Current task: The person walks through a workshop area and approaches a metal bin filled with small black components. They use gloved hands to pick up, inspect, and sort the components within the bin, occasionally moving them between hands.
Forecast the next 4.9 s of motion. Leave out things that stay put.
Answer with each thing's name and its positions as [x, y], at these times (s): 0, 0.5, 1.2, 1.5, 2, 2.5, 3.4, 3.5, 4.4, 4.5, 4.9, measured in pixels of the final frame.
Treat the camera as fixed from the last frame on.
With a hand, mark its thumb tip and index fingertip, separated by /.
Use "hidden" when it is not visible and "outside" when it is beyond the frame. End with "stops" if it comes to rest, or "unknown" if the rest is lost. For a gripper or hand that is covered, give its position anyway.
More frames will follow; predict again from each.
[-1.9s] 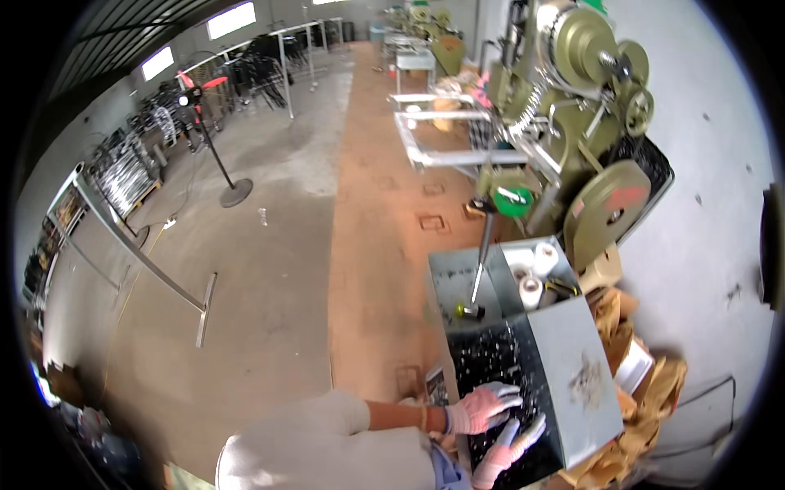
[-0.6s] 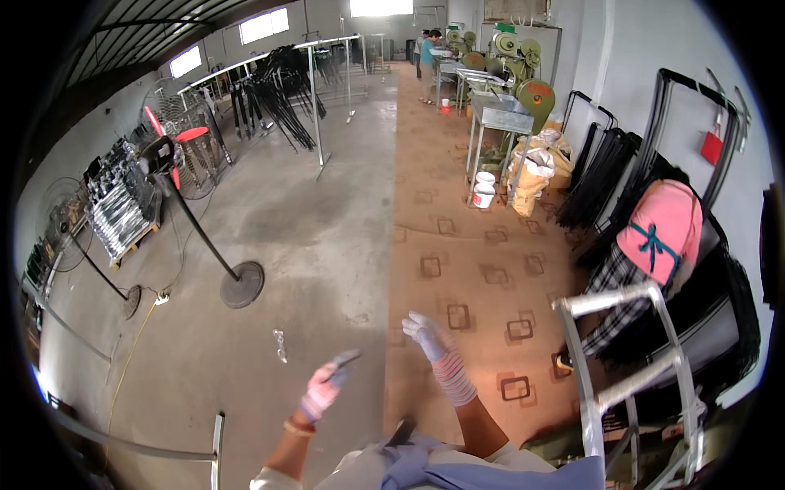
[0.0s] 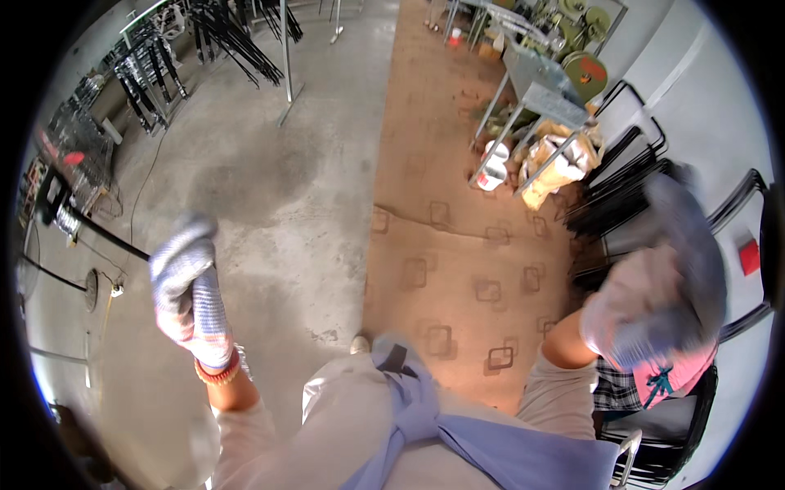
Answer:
left hand: [209, 266]/[211, 248] outside outside [400, 6]/[405, 6] [363, 13]/[364, 14] outside outside stops
right hand: [671, 300]/[661, 197] outside [431, 16]/[432, 16] [432, 25]/[432, 26] outside outside outside outside outside outside outside

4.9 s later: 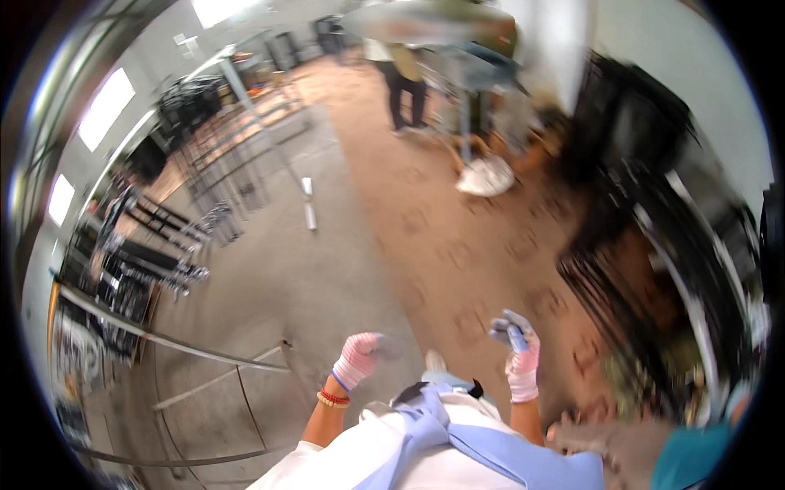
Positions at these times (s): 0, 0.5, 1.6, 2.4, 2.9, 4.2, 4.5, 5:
left hand: [376, 349]/[386, 348] [295, 259]/[298, 252] [294, 101]/[297, 98] [315, 43]/[314, 40] [303, 36]/[304, 35] [293, 42]/[295, 43] [292, 43]/[292, 44] [276, 55]/[277, 56]
right hand: [513, 328]/[507, 315] [359, 155]/[352, 159] [339, 60]/[337, 68] [316, 52]/[315, 51] [306, 46]/[306, 44] [308, 36]/[308, 36] [309, 39]/[309, 40] [281, 47]/[280, 47]

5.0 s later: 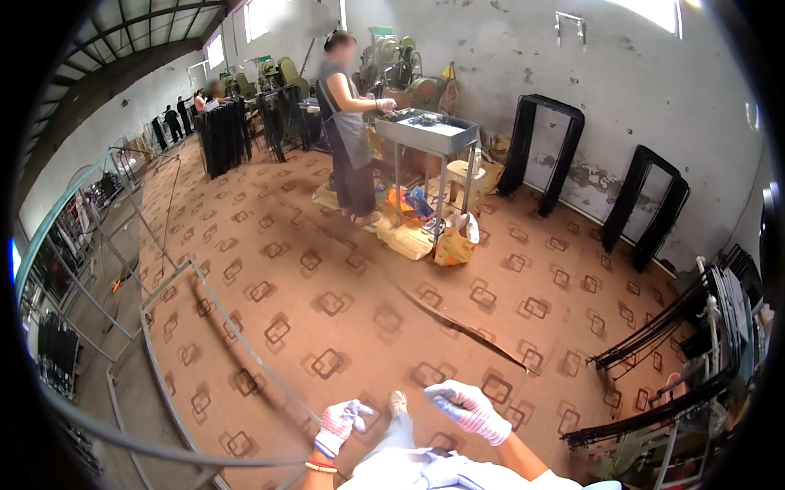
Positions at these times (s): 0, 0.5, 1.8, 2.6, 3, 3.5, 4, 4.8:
left hand: [358, 403]/[368, 409] [450, 207]/[455, 192] [403, 127]/[407, 126] [314, 112]/[311, 114] [277, 113]/[278, 113] [247, 127]/[248, 126] [213, 141]/[213, 140] [190, 138]/[192, 139]
right hand: [436, 403]/[428, 395] [470, 231]/[463, 229] [407, 108]/[408, 110] [322, 108]/[313, 109] [282, 112]/[278, 113] [248, 118]/[246, 118] [211, 130]/[210, 127] [199, 128]/[198, 129]

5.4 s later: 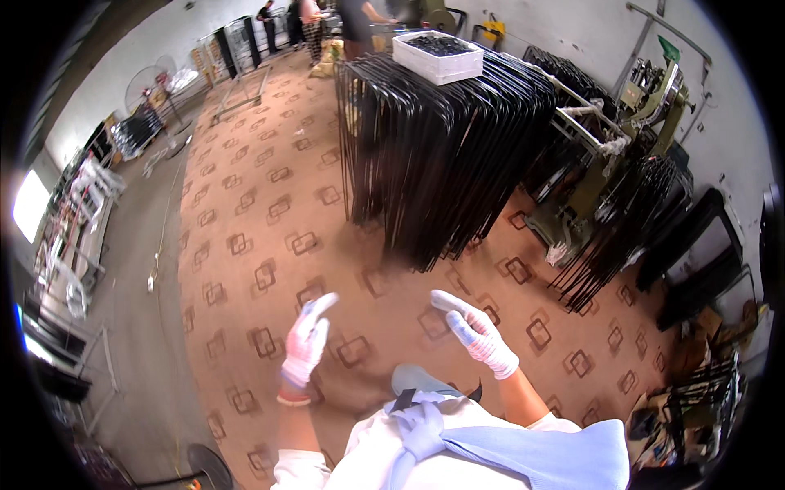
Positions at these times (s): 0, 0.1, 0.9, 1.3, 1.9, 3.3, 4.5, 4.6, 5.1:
left hand: [325, 322]/[331, 301] [346, 271]/[356, 253] [273, 147]/[279, 140] [306, 90]/[313, 80] [277, 98]/[281, 98] [458, 47]/[465, 53] [425, 45]/[425, 44] stops
right hand: [449, 319]/[438, 298] [440, 287]/[432, 270] [335, 80]/[341, 68] [343, 78]/[354, 70] [313, 48]/[316, 44] [420, 6]/[424, 1] [434, 44]/[431, 42] stops

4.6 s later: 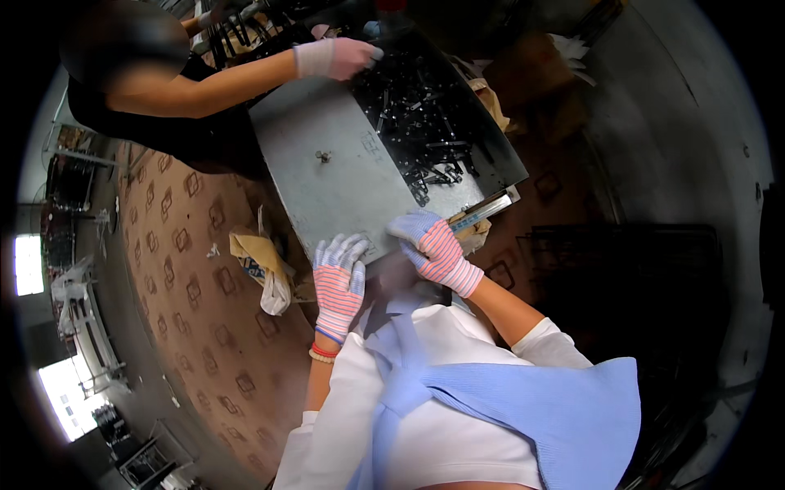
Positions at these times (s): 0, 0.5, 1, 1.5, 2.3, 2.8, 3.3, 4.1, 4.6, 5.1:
left hand: [363, 263]/[366, 244] [369, 270]/[369, 251] [243, 369]/[241, 357] [176, 347]/[173, 340] [116, 262]/[117, 256] [111, 137]/[114, 131] [127, 96]/[131, 93] [162, 27]/[166, 23] [178, 6]/[181, 9] outside
right hand: [404, 246]/[394, 228] [390, 249]/[376, 234] [235, 353]/[227, 347] [171, 340]/[168, 335] [108, 229]/[108, 226] [139, 128]/[141, 124] [138, 66]/[138, 63] [177, 15]/[179, 14] outside outside

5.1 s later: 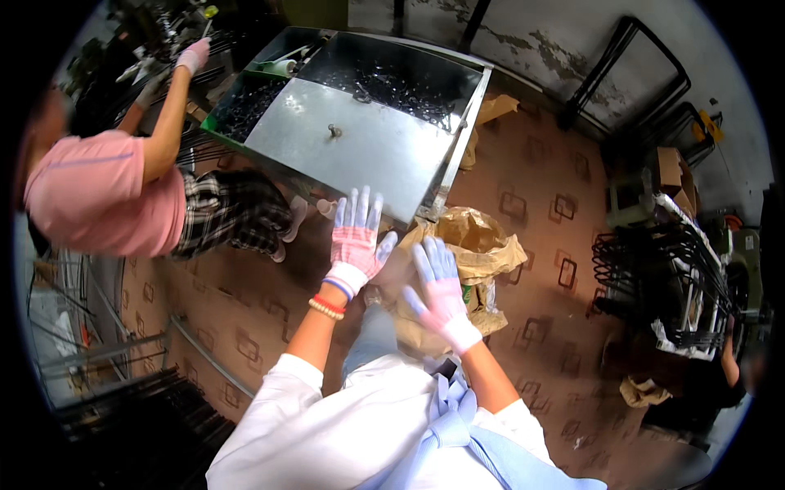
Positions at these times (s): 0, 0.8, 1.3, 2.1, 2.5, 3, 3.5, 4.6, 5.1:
left hand: [393, 238]/[379, 198] [391, 238]/[391, 200] [386, 238]/[384, 197] [378, 229]/[375, 194] [485, 396]/[494, 389] [539, 452]/[542, 451] outside outside outside
right hand: [409, 291]/[419, 249] [394, 249]/[402, 211] [393, 249]/[396, 208] [453, 338]/[457, 319] [515, 427]/[524, 414] outside outside outside outside

